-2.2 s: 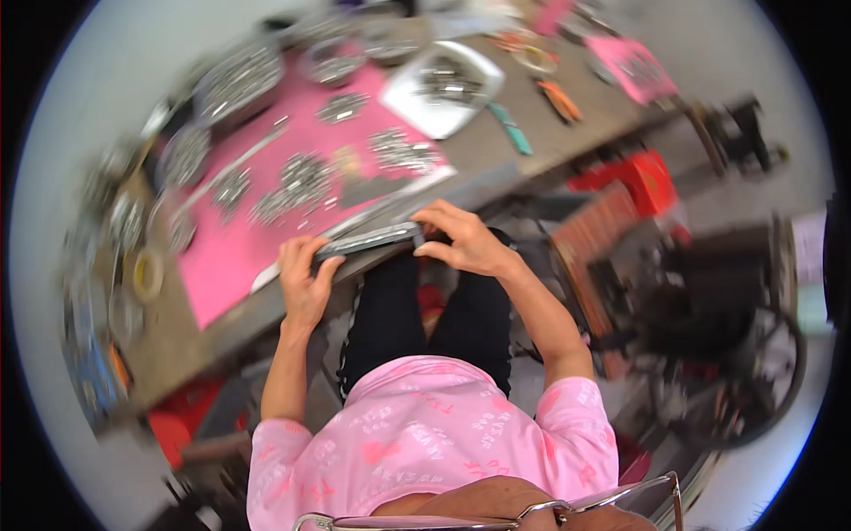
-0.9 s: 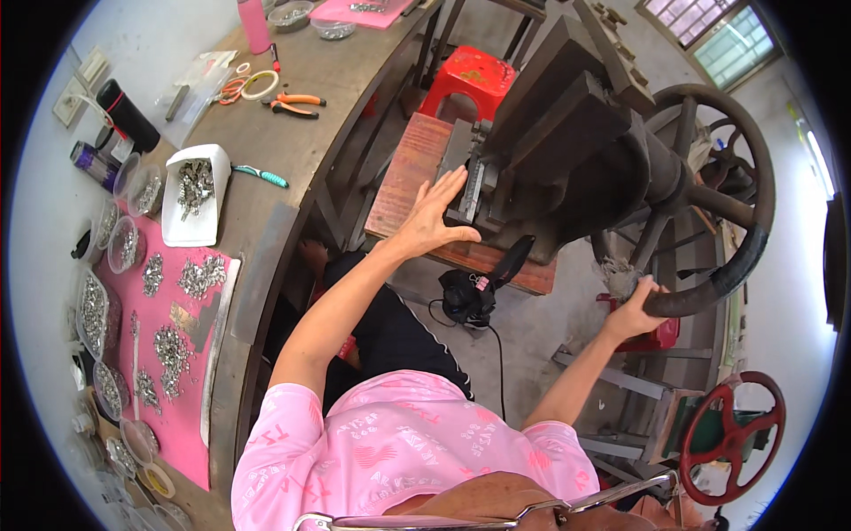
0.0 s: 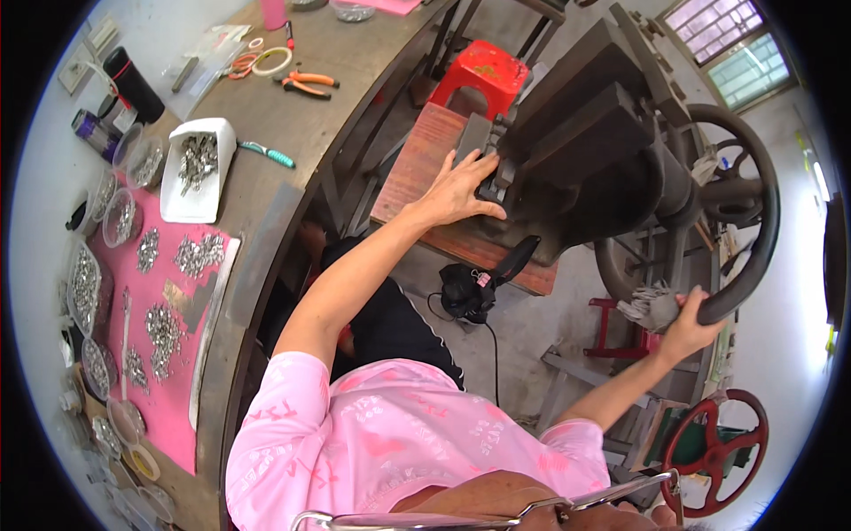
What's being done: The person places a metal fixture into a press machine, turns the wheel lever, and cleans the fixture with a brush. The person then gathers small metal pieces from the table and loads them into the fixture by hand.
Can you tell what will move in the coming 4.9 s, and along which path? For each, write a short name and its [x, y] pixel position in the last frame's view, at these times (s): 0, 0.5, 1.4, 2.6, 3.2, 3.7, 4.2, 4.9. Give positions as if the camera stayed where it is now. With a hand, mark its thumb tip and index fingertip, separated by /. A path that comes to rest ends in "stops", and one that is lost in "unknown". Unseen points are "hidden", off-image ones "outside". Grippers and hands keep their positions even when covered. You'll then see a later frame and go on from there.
long hinged metal fixture: [492, 177] [491, 176] [482, 185] [222, 336] [213, 355] stops
left hand: [500, 221]/[493, 156] [499, 221]/[491, 157] [469, 193]/[472, 175] [218, 351]/[204, 343] [210, 435]/[199, 429] [217, 369]/[197, 366] [216, 369]/[201, 364] [213, 366]/[203, 362]
right hand: [699, 291]/[711, 295] [705, 280]/[727, 291] [663, 211]/[673, 190] [240, 325]/[213, 302] [236, 324]/[216, 305] [235, 325]/[215, 307] [221, 311]/[213, 313] [219, 307]/[215, 305]

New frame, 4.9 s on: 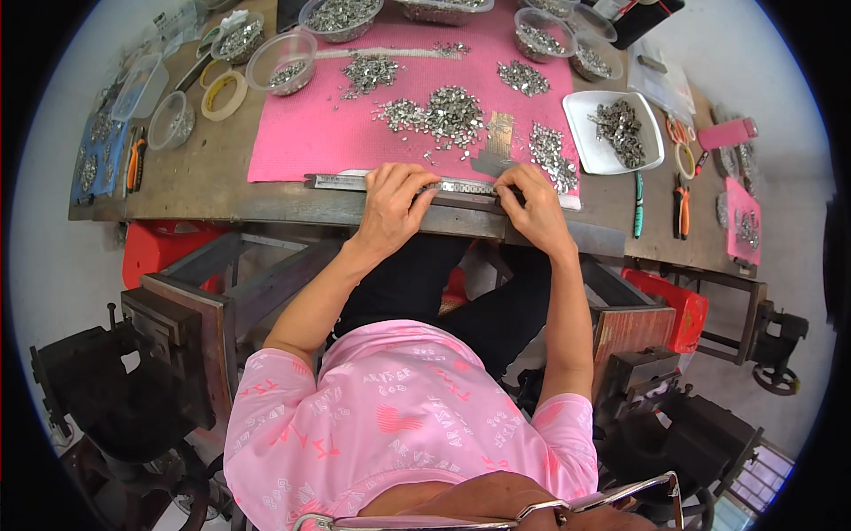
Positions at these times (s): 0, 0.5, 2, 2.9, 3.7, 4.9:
long hinged metal fixture: [452, 192] [452, 193] [455, 193] [501, 213] [652, 228] [627, 213]
teal-handled brush: [638, 206] [638, 206] [638, 206] [678, 266] [663, 273] [626, 246]
left hand: [433, 192]/[435, 179] [426, 183]/[432, 175] [413, 206]/[407, 175] [468, 241]/[457, 204] [631, 240]/[632, 205] [605, 226]/[604, 190]
right hand: [504, 189]/[505, 184] [502, 185]/[504, 183] [662, 183]/[663, 182] [662, 271]/[668, 261] [642, 284]/[656, 277] [621, 269]/[637, 256]

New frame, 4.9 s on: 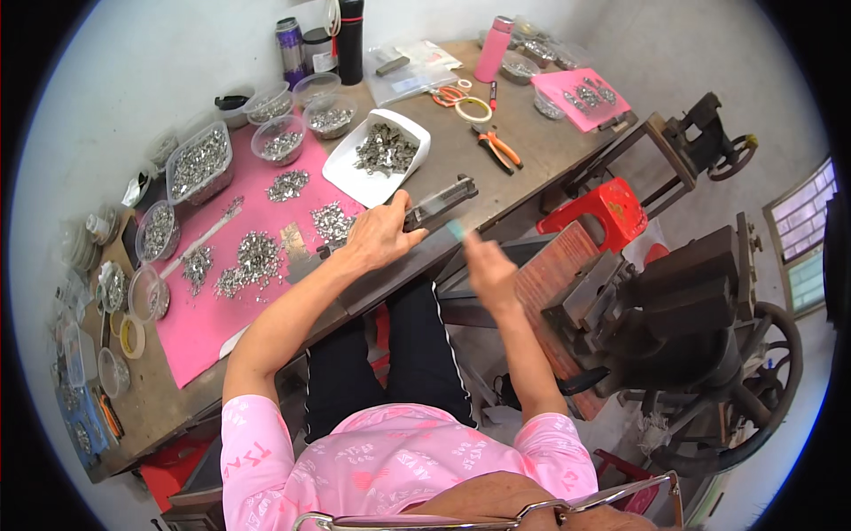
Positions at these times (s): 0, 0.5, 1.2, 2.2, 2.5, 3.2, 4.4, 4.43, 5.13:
long hinged metal fixture: [433, 206] [401, 260] [313, 328] [305, 308] stops
teal-handled brush: [456, 230] [491, 179] [449, 178] stops
left hand: [424, 233]/[402, 208] [388, 292]/[365, 267] [299, 359]/[280, 339] [320, 240]/[319, 234] [329, 229]/[323, 226] [298, 251]/[295, 248] [310, 299]/[306, 292] [309, 298]/[306, 291] [316, 299]/[316, 293]
right hand: [478, 246]/[478, 226] [498, 200]/[500, 182] [341, 308]/[332, 292] [347, 238]/[351, 237] [348, 241]/[351, 237] [322, 289]/[322, 287] [324, 293]/[323, 288] [324, 293]/[323, 288] [342, 262]/[336, 257]

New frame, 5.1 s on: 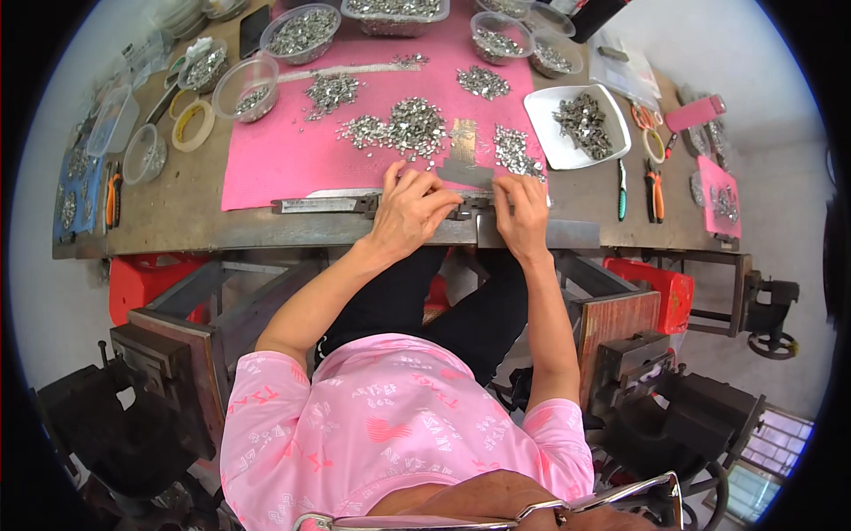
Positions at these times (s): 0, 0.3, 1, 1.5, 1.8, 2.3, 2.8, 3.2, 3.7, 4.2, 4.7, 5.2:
round clear plastic bowl: [246, 90] [246, 90] [246, 90] [246, 90] [246, 90] [246, 90] [246, 90] [246, 90] [246, 90] [259, 90] [402, 97] [416, 92]
left hand: [449, 205]/[454, 200] [452, 203]/[455, 197] [488, 137]/[488, 134] [487, 136]/[489, 133] [479, 136]/[482, 133] [433, 200]/[433, 191] [444, 199]/[443, 185] [400, 173]/[393, 144] [355, 169]/[344, 130] [241, 112]/[242, 100] [331, 119]/[327, 90] [381, 176]/[342, 101]
right hand: [496, 189]/[497, 182] [503, 167]/[503, 161] [499, 171]/[506, 169] [506, 174]/[508, 171] [501, 172]/[503, 170] [455, 206]/[458, 198] [464, 199]/[465, 190] [464, 199]/[467, 188] [470, 194]/[470, 188] [478, 193]/[476, 189] [423, 93]/[422, 72] [446, 79]/[443, 63]

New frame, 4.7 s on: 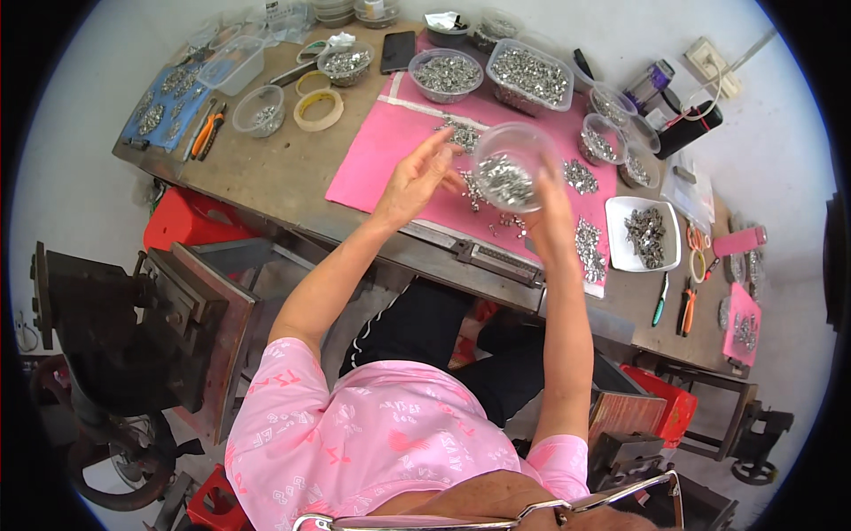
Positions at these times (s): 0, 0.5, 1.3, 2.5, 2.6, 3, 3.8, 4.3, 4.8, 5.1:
left hand: [457, 164]/[454, 136] [470, 228]/[458, 150] [476, 225]/[459, 150] unknown
right hand: [536, 171]/[535, 152] [554, 165]/[552, 149] [524, 167]/[541, 143] [511, 171]/[542, 140] [515, 171]/[545, 140] [520, 172]/[551, 142] [521, 171]/[558, 140] stops

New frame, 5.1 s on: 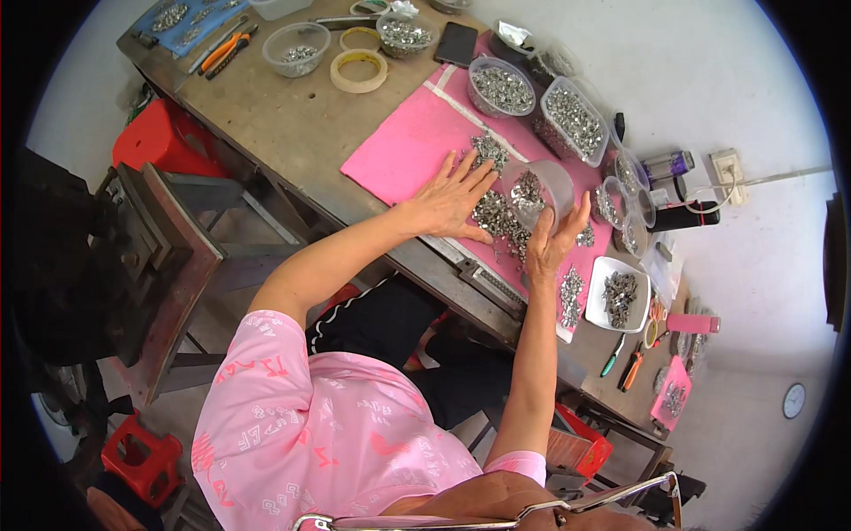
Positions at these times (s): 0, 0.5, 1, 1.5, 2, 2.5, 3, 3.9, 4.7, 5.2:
right hand: [544, 207]/[587, 191] [539, 208]/[584, 191] [533, 207]/[580, 189] [535, 202]/[575, 185] [546, 201]/[568, 186] [546, 199]/[563, 184] [560, 199]/[568, 184] [529, 205]/[573, 184] [534, 205]/[584, 188] [547, 204]/[590, 190]

